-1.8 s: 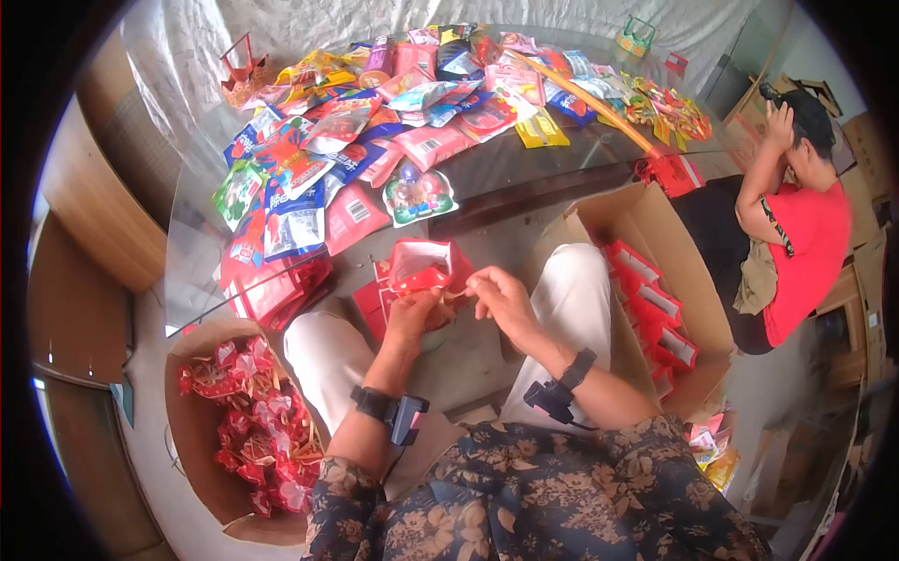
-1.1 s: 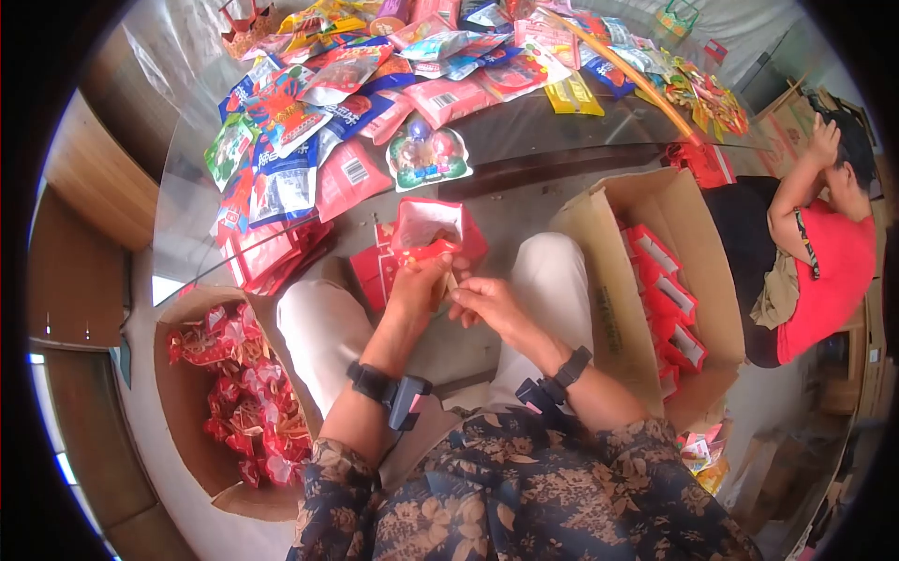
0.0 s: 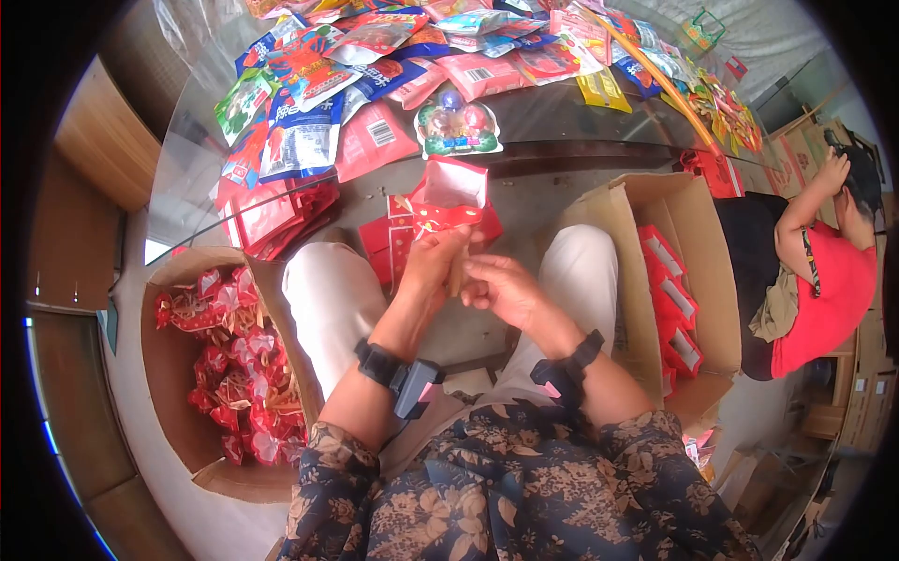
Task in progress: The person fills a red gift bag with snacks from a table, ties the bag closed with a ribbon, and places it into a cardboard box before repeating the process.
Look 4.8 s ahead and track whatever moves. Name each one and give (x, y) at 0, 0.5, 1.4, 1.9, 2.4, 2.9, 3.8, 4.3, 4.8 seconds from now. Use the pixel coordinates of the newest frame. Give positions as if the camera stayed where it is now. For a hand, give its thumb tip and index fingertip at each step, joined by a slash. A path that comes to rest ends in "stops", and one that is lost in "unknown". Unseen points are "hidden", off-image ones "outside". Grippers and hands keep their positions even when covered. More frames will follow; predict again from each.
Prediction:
red drawstring gift bag with gold ribbon: (451, 209) (457, 208) (463, 215) (458, 215) (478, 222) (480, 229) (475, 229) (473, 222) (457, 232)
left hand: (463, 224)/(475, 235) (468, 224)/(483, 238) (462, 229)/(478, 235) (463, 227)/(482, 232) (475, 236)/(483, 249) (477, 243)/(474, 247) (472, 233)/(487, 246) (470, 243)/(486, 247) (458, 229)/(473, 240)
right hand: (469, 262)/(457, 267) (473, 260)/(470, 281) (479, 245)/(464, 245) (479, 250)/(469, 260) (476, 283)/(472, 297) (518, 233)/(518, 229) (528, 226)/(519, 229) (475, 257)/(463, 261) (484, 259)/(481, 258)

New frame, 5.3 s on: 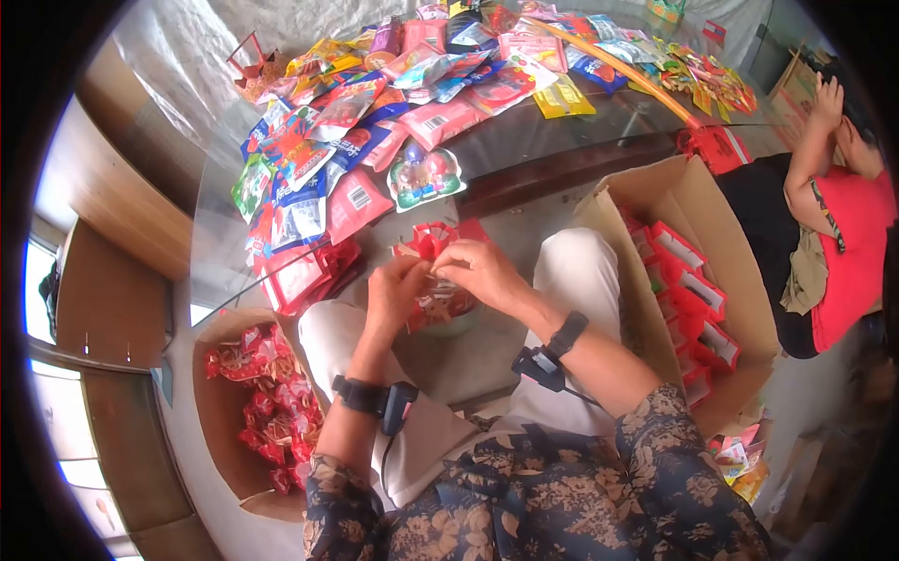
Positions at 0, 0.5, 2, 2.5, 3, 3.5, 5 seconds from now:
left hand: (423, 266)/(426, 265) (424, 253)/(431, 252) (402, 254)/(404, 247) (410, 258)/(412, 251) (412, 256)/(412, 248) (405, 256)/(404, 248) (420, 252)/(421, 239)
right hand: (441, 270)/(439, 265) (447, 242)/(441, 242) (421, 241)/(413, 241) (421, 250)/(407, 243) (417, 257)/(407, 248) (420, 250)/(416, 249) (427, 249)/(428, 241)

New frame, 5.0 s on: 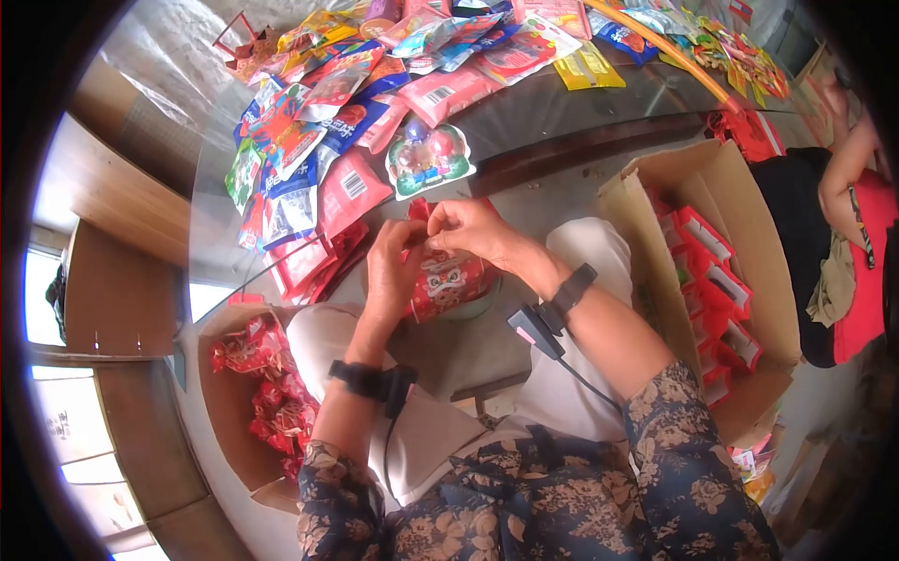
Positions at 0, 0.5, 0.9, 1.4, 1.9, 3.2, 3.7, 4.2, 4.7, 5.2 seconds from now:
red drawstring gift bag with gold ribbon: (444, 275) (435, 276) (427, 273) (424, 275) (425, 276) (436, 271) (438, 272) (442, 276) (453, 273) (426, 270)
left hand: (424, 245)/(424, 231) (423, 237)/(421, 228) (416, 236)/(419, 237) (411, 231)/(418, 235) (398, 227)/(402, 231) (402, 237)/(402, 235) (407, 244)/(406, 232) (438, 254)/(436, 241) (445, 259)/(439, 239) (398, 275)/(387, 261)
right hand: (431, 243)/(432, 233) (436, 229)/(436, 226) (426, 228)/(434, 225) (427, 240)/(435, 235) (439, 259)/(446, 252) (461, 239)/(469, 241) (468, 253)/(473, 254) (455, 271)/(466, 273) (465, 242)/(471, 235) (489, 200)/(481, 200)

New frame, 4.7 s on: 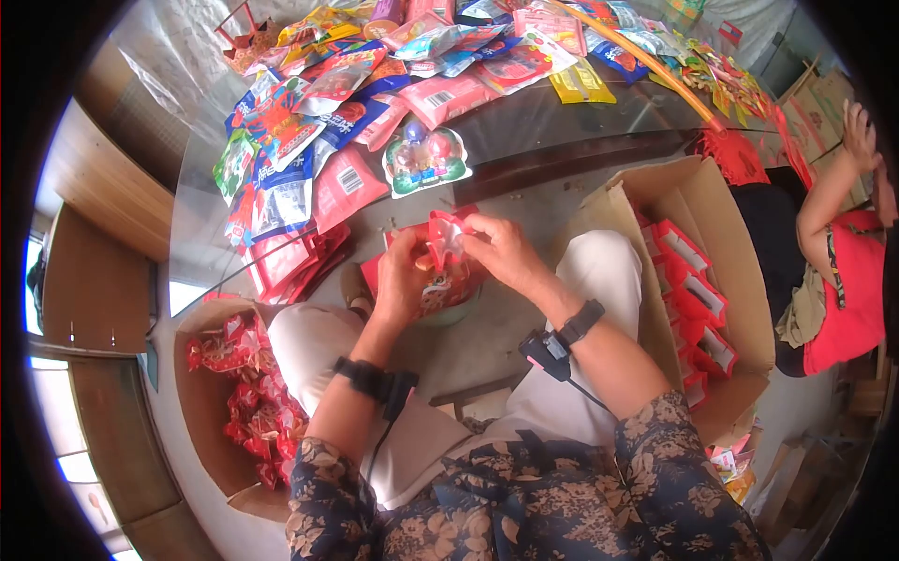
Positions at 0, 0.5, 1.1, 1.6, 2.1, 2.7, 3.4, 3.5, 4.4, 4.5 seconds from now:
red drawstring gift bag with gold ribbon: (445, 273) (422, 268) (191, 385) (239, 399) (263, 383) (253, 391) hidden hidden hidden hidden
left hand: (436, 259)/(431, 240) (393, 271)/(383, 257) (166, 403)/(158, 395) (222, 415)/(218, 413) (265, 390)/(254, 389) (252, 395)/(248, 388) (280, 248)/(278, 223) (382, 240)/(390, 222) (465, 324)/(463, 311) (470, 323)/(467, 311)
right hand: (460, 242)/(464, 237) (485, 203)/(476, 203) (477, 226)/(471, 230) (468, 247)/(464, 251) (475, 255)/(471, 257) (461, 255)/(461, 259) (463, 254)/(463, 254) (462, 260)/(460, 258) (474, 305)/(469, 302) (473, 313)/(464, 305)

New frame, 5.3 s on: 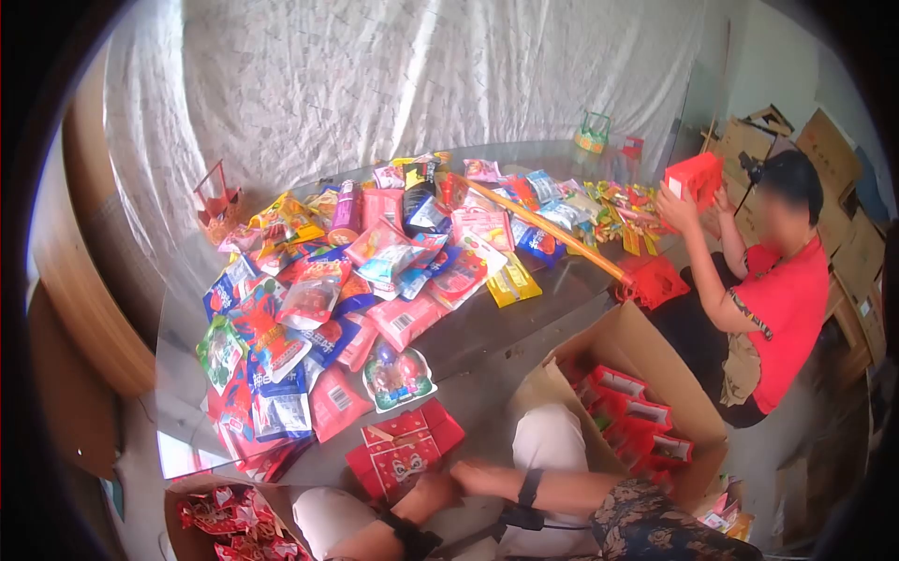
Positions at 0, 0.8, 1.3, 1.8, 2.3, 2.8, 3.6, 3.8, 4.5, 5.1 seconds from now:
left hand: (456, 505)/(453, 492) (455, 499)/(455, 485) (463, 511)/(455, 494) (449, 511)/(453, 486) (455, 500)/(464, 470) (454, 506)/(465, 471) (454, 509)/(459, 474) (449, 512)/(456, 477) (450, 510)/(448, 490) (460, 510)/(453, 494)
right hand: (459, 486)/(458, 482) (458, 472)/(456, 469) (463, 478)/(461, 478) (442, 460)/(440, 461) (433, 467)/(428, 463) (450, 475)/(445, 472) (436, 476)/(431, 471) (439, 476)/(435, 472) (443, 473)/(441, 473) (457, 476)/(458, 474)

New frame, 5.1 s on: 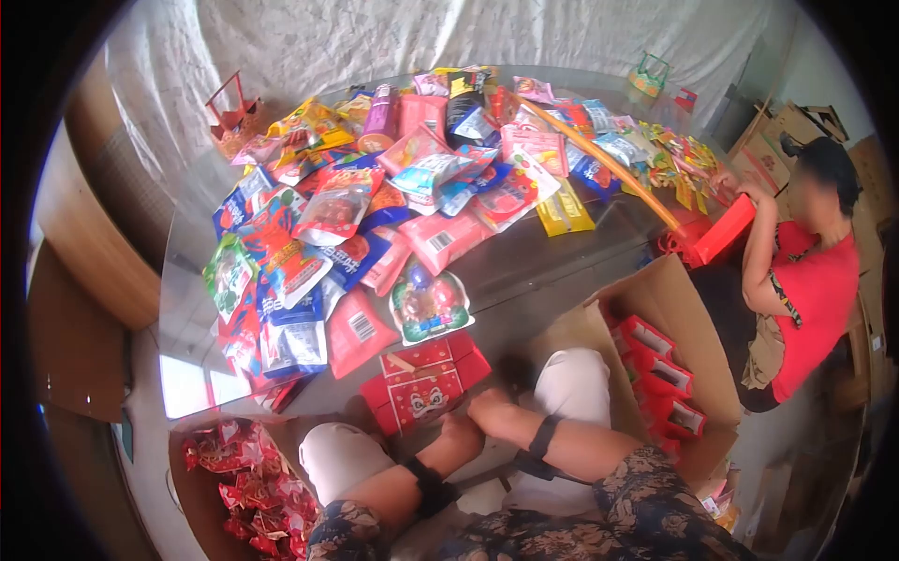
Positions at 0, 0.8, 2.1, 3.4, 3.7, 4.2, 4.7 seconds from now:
right hand: (478, 417)/(479, 414) (472, 418)/(470, 415) (454, 394)/(451, 393) (454, 392)/(450, 390) (451, 393)/(451, 389) (463, 412)/(461, 408) (471, 419)/(470, 416)

